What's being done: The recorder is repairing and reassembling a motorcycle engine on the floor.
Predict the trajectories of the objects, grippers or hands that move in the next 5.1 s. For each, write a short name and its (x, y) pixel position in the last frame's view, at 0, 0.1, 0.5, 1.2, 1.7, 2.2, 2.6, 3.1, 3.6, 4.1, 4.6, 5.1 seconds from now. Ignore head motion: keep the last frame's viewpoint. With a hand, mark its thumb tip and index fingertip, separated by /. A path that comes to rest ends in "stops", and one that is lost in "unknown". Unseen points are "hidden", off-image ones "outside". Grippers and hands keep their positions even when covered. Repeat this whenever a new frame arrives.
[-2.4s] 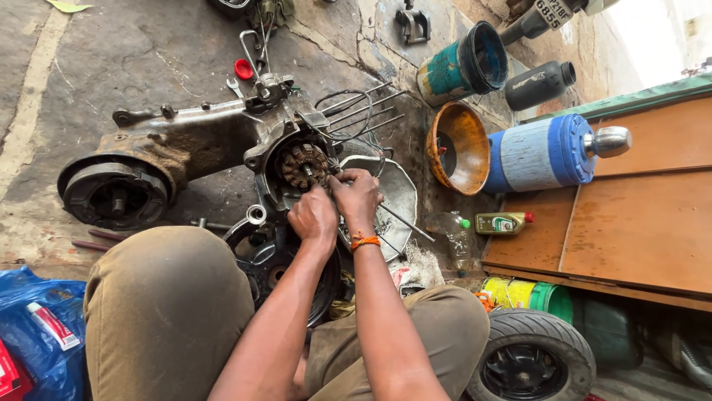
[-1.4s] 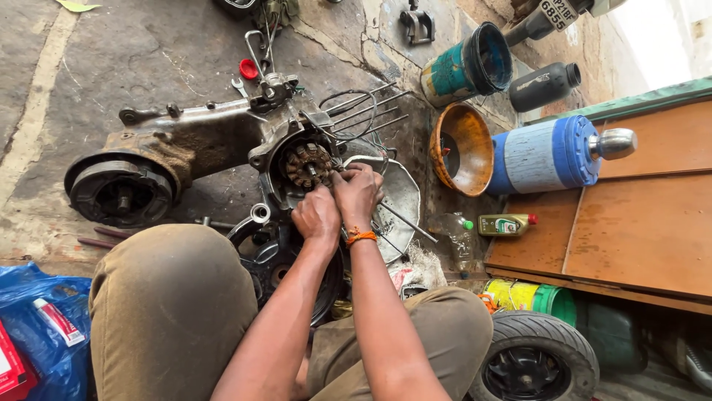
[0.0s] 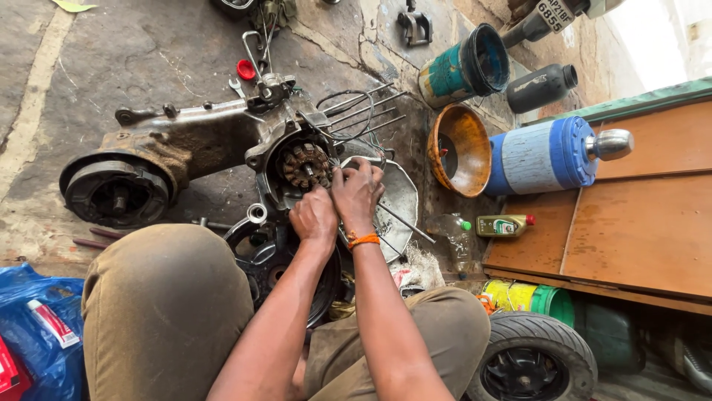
left hand: (321, 194)/(322, 198) (321, 193)/(322, 198) (321, 192)/(323, 197) (326, 189)/(323, 197) (304, 193)/(313, 198) (307, 220)/(312, 185) (319, 208)/(317, 181) (312, 218)/(319, 181) (313, 216)/(319, 182) (314, 215)/(319, 181) (319, 214)/(321, 181) (325, 209)/(325, 184)
right hand: (333, 171)/(338, 178) (329, 174)/(337, 177) (335, 169)/(338, 177) (348, 170)/(349, 177) (317, 223)/(316, 212) (323, 196)/(328, 194) (330, 198)/(333, 196) (328, 193)/(329, 189) (329, 197)/(327, 188) (326, 191)/(331, 183) (327, 188)/(332, 181) (331, 192)/(326, 181)

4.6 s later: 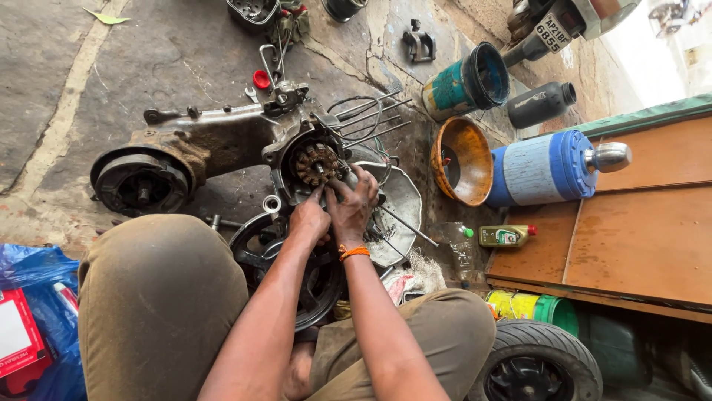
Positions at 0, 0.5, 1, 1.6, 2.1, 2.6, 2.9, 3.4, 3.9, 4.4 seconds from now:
T-handle socket wrench: hidden hidden hidden hidden (277, 324) (404, 275) (352, 265) (348, 257) (348, 259) (354, 250)
left hand: (319, 216)/(321, 183) (324, 212)/(324, 188) (322, 208)/(321, 188) (303, 216)/(301, 194) (302, 215)/(301, 195) (299, 206)/(302, 200) (299, 202)/(309, 209) (299, 202)/(307, 205) (299, 209)/(300, 188) (300, 209)/(300, 190)
right hand: (326, 190)/(332, 183) (330, 194)/(325, 183) (332, 215)/(327, 193) (223, 342)/(224, 322) (270, 337)/(277, 317) (421, 315)/(428, 303) (372, 305)/(378, 288) (361, 292)/(365, 277) (360, 297)/(362, 279) (373, 285)/(376, 271)

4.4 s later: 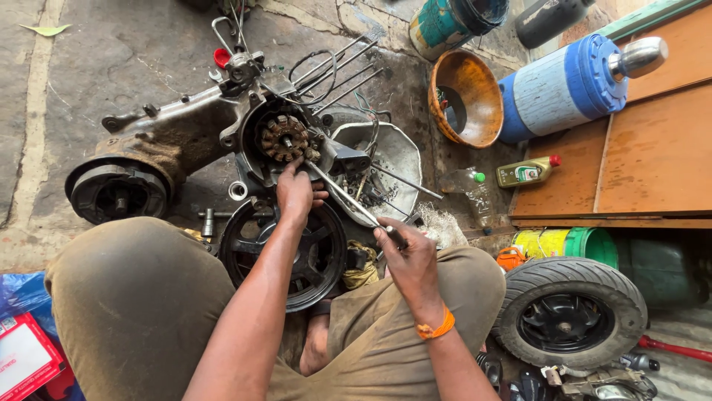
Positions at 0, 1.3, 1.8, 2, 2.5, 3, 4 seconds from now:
T-handle socket wrench: (352, 202) (349, 203) (336, 203) (333, 197) (340, 207) stops
left hand: (301, 175)/(299, 157) (302, 179)/(303, 163) (304, 179)/(301, 162) (304, 175)/(293, 159) (338, 201)/(349, 201) (348, 192)/(348, 205) (337, 190)/(345, 196)
right hand: (376, 232)/(378, 218) (377, 234)/(376, 223) (356, 237)/(359, 223) (351, 232)/(354, 218) (377, 233)/(340, 238) (380, 261)/(381, 225) (383, 241)/(366, 218)

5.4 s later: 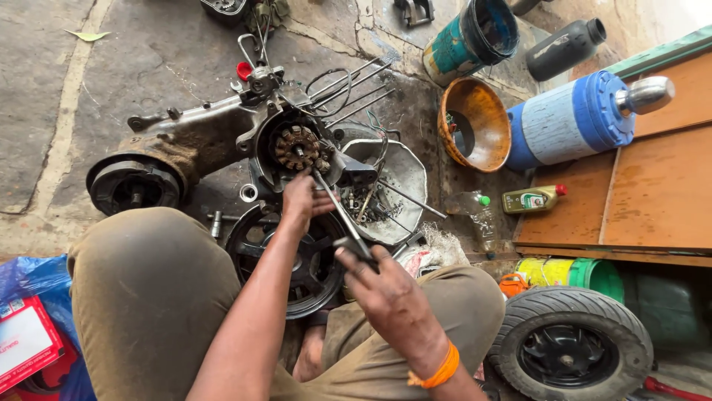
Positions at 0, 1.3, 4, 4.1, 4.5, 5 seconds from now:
T-handle socket wrench: (342, 213) (339, 213) (349, 225) (345, 222) stops
left hand: (315, 186)/(307, 167) (338, 185)/(337, 195) unknown
right hand: (366, 281)/(353, 268) (366, 269)/(375, 267) (359, 249)/(352, 264) (359, 251)/(352, 266) (365, 253)/(352, 278) (381, 275)/(387, 241)

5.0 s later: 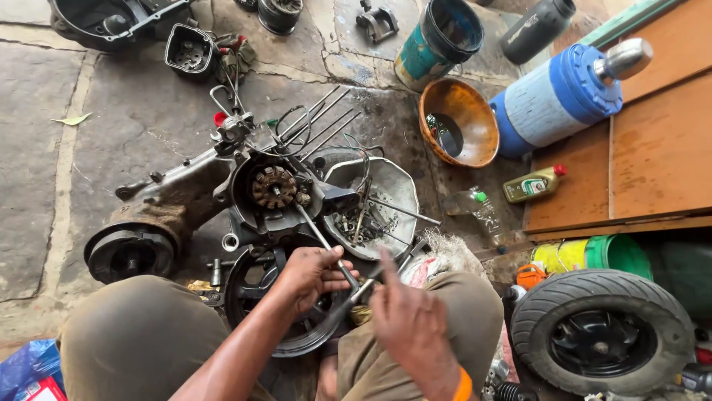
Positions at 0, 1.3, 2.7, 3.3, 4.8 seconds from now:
T-handle socket wrench: (330, 253) (323, 248) (339, 248) (334, 250) (352, 239)
left hand: (338, 247)/(343, 258) (330, 238)/(335, 243) (341, 235)/(344, 241) (338, 232)/(342, 238) (352, 227)/(363, 235)
right hand: (372, 299)/(374, 262) (378, 327)/(374, 303) (368, 292)/(371, 264) (369, 273)/(363, 308) (378, 283)/(384, 259)

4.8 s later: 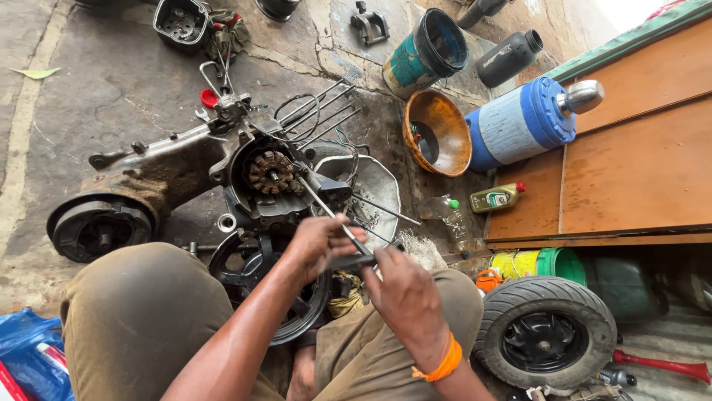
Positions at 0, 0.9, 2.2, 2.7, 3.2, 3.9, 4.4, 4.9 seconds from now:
T-handle socket wrench: (342, 226) (340, 221) (336, 229) (332, 225) (329, 223) (328, 221) (332, 222) (326, 225)
left hand: (340, 215)/(349, 224) (357, 232)/(358, 235) (348, 237)/(348, 240) (348, 233)/(347, 242) (341, 228)/(343, 235) (333, 220)/(339, 230) (334, 215)/(341, 226) (324, 202)/(332, 214)
right hand: (366, 268)/(373, 246) (383, 282)/(387, 257) (376, 284)/(377, 265) (353, 286)/(358, 254) (352, 272)/(353, 249) (362, 259)/(352, 236) (362, 255)/(355, 237) (347, 260)/(356, 255)

